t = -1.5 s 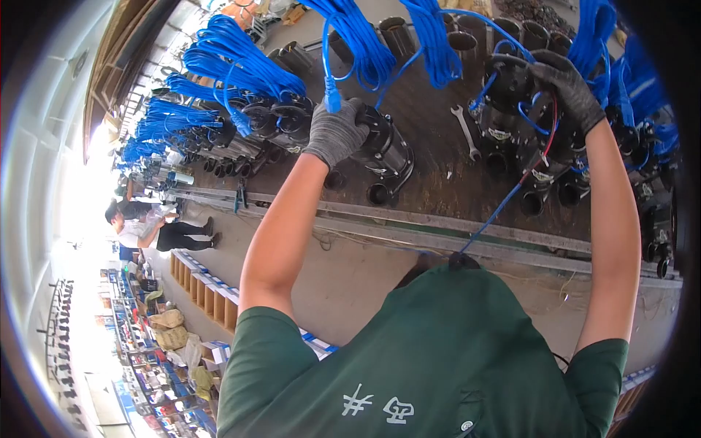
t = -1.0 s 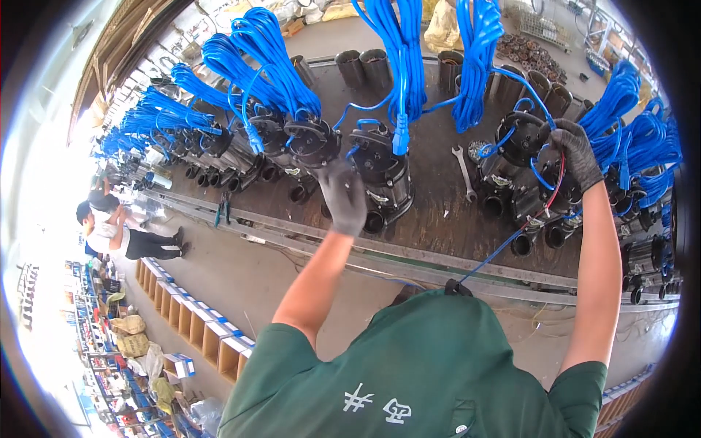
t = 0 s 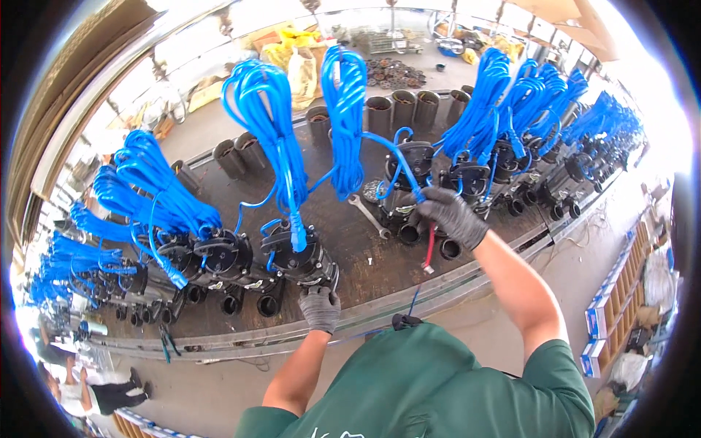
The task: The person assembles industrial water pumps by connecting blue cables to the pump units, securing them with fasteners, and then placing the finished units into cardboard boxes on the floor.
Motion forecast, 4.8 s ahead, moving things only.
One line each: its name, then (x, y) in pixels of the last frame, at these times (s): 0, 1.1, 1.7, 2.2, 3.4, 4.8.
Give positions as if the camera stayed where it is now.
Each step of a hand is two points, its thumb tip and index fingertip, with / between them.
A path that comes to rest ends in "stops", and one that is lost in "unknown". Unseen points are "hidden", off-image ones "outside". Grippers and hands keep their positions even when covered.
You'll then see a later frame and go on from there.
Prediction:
black and steel water pump: (301, 257) (331, 248) stops
black and steel water pump: (407, 181) (407, 181) (407, 181) (407, 181) (394, 190) (377, 240)
coiled blue cable with plug: (346, 115) (363, 122) stops
coiled blue cable with plug: (480, 104) (482, 90) (508, 92) (505, 96) (479, 108) (469, 125)
test lead with red and black clips: (428, 254) (504, 227) (516, 216) (509, 215) (480, 218) (476, 221)
left hand: (332, 293)/(328, 294) (467, 159)/(464, 141) (497, 170)/(493, 165) (495, 167)/(491, 162) (404, 244)/(401, 240) (436, 276)/(437, 270)
right hand: (421, 206)/(411, 202) (504, 186)/(491, 187) (508, 189)/(496, 187) (506, 182)/(492, 184) (464, 160)/(467, 164) (454, 159)/(458, 159)

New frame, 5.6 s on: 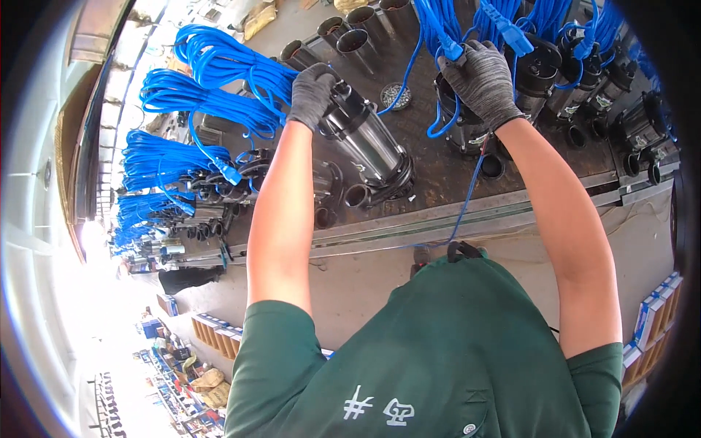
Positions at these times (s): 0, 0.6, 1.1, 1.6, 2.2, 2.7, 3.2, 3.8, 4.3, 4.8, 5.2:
black and steel water pump: (364, 137) (349, 137) (349, 144) (385, 196) (370, 148) (373, 144) (373, 156) (347, 169) stops
coiled blue cable with plug: (438, 22) (440, 36) (439, 37) (433, 34) (425, 41) (439, 50) (435, 43) (419, 13) outside outside outside
test lead with red and black clips: (484, 148) (486, 145) (486, 147) (485, 148) (483, 144) (489, 147) (481, 149) (482, 150) (485, 147) (490, 145) (482, 177)
left hand: (331, 77)/(336, 78) (311, 76)/(320, 76) (300, 90)/(309, 89) (378, 205)/(381, 187) (327, 85)/(327, 85) (341, 72)/(338, 69) (345, 71)/(347, 65) (299, 138)/(296, 132) (317, 134)/(316, 132) (353, 149)/(338, 120) (339, 122)/(326, 121)
right hand: (444, 59)/(458, 60) (443, 58)/(463, 64) (443, 60)/(463, 66) (439, 61)/(456, 56) (434, 61)/(449, 57) (444, 59)/(458, 55) (431, 61)/(445, 56) (435, 61)/(451, 55) (443, 59)/(456, 58) (461, 63)/(465, 59) (465, 127)/(485, 75)

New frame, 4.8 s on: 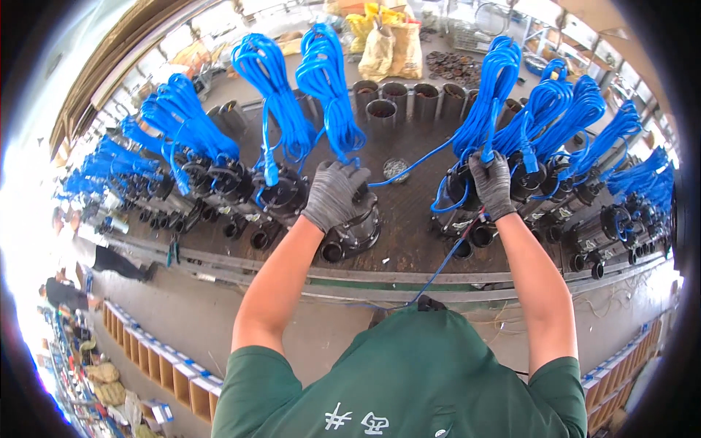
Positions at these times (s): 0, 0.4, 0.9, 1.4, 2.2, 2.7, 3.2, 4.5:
black and steel water pump: (353, 217) (353, 214) (357, 212) (355, 196) stops
black and steel water pump: (458, 203) (458, 203) (458, 203) (458, 203) (458, 203) (458, 203) (458, 203) (464, 217)
coiled blue cable with plug: (490, 96) (484, 96) (486, 94) (481, 94) (465, 92) stops
coiled blue cable with plug: (537, 109) (537, 109) (537, 109) (537, 109) (545, 104) (546, 104) (541, 101) (506, 103)
test lead with red and black clips: (471, 228) (470, 247) (477, 238) (484, 266) (609, 241) (565, 247) (566, 246) (525, 225)
left hand: (368, 200)/(365, 172) (365, 173)/(354, 168) (355, 177)/(352, 162) (472, 194)/(491, 181) (532, 191)/(558, 177) (553, 187)/(562, 182) (548, 190)/(559, 183) (498, 181)/(501, 165)
right hand: (471, 161)/(474, 159) (467, 209)/(494, 176) (481, 197)/(479, 190) (494, 203)/(491, 193) (628, 206)/(624, 200) (560, 211)/(555, 197) (562, 212)/(554, 203) (511, 161)/(516, 151)

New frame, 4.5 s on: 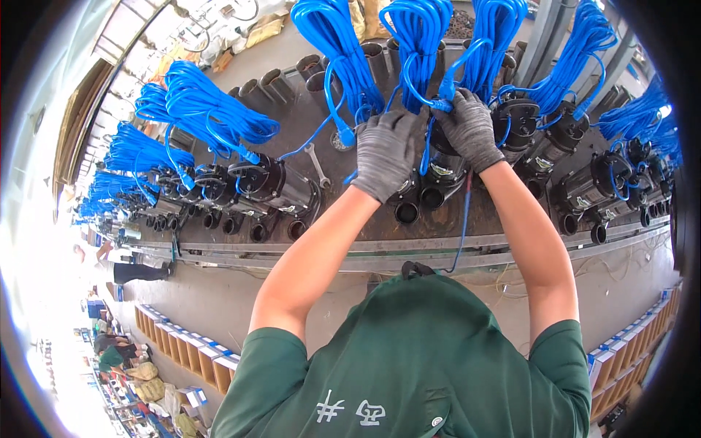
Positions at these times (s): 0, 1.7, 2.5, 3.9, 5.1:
black and steel water pump: (400, 181) (338, 167) (392, 172) (346, 170) (346, 175)
coiled blue cable with plug: (417, 44) (417, 77) hidden (419, 93) (412, 46)
test lead with red and black clips: (469, 184) (477, 164) hidden (478, 165) (479, 174)
left hand: (412, 137)/(413, 118) (293, 108)/(298, 107) (405, 133)/(394, 128) (328, 118)/(325, 110) (356, 158)/(344, 143)

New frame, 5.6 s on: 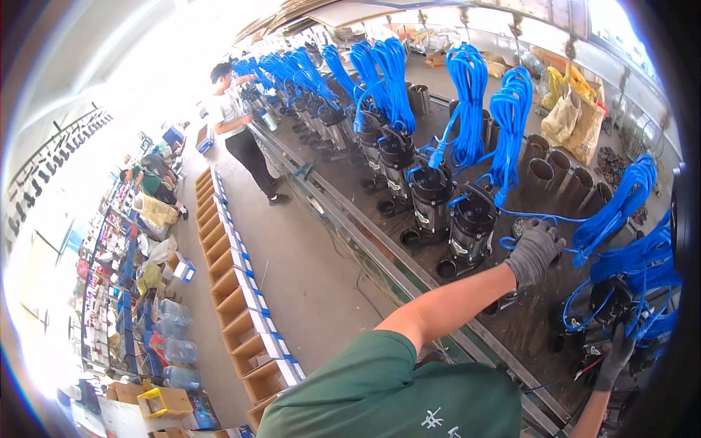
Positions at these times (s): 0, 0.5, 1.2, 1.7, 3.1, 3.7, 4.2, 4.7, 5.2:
black and steel water pump: (533, 250) (533, 261) (534, 255) (525, 262) (529, 254) (533, 258) (527, 259) (511, 265) (514, 273)
test lead with red and black clips: (589, 367) (584, 369) (593, 352) hidden hidden (586, 352) (583, 365) (572, 356) (574, 376)
left hand: (554, 268)/(558, 244) (504, 327)/(515, 318) (496, 320)/(505, 306) (561, 271)/(572, 248) (556, 264)/(554, 242) (559, 262)/(559, 241) (554, 258)/(555, 239) (551, 253)/(551, 236) (549, 249)/(551, 237)
right hand: (620, 330)/(632, 318) (621, 341)/(625, 329) (633, 305)/(636, 297) unknown

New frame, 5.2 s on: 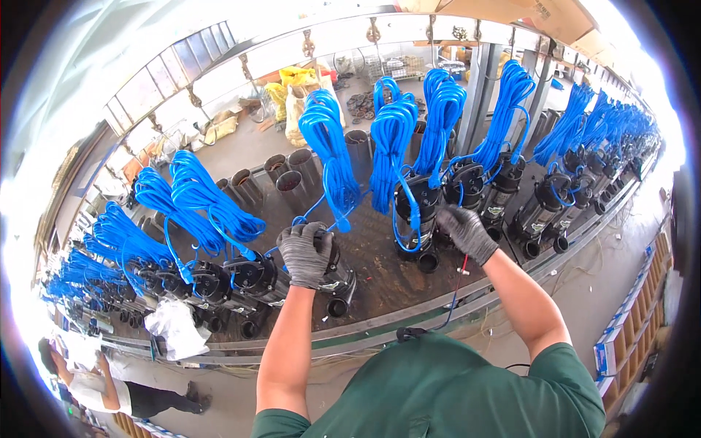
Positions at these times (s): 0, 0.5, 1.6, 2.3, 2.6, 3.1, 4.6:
black and steel water pump: (331, 274) (316, 274) (319, 260) (319, 257) (317, 255) (320, 260) (320, 260)
black and steel water pump: (417, 217) (417, 217) (417, 217) (417, 217) (417, 217) (417, 217) (399, 243)
coiled blue cable with plug: (440, 118) (440, 118) (440, 118) (440, 118) (440, 118) (440, 118) (432, 136)
test lead with red and black clips: (463, 265) (463, 242) hidden hidden hidden hidden (483, 231)
left hand: (329, 235)/(320, 227) (318, 244)/(312, 243) (327, 231)/(310, 225) (328, 228)/(312, 224) (329, 225)/(314, 223) (414, 257)/(410, 242) (432, 280)/(428, 276)
right hand: (439, 218)/(436, 216) (434, 195)/(424, 190) (451, 172)/(446, 162) (450, 155)/(450, 144) (443, 152)/(444, 140) (457, 166)/(460, 155) (449, 177)/(448, 164)

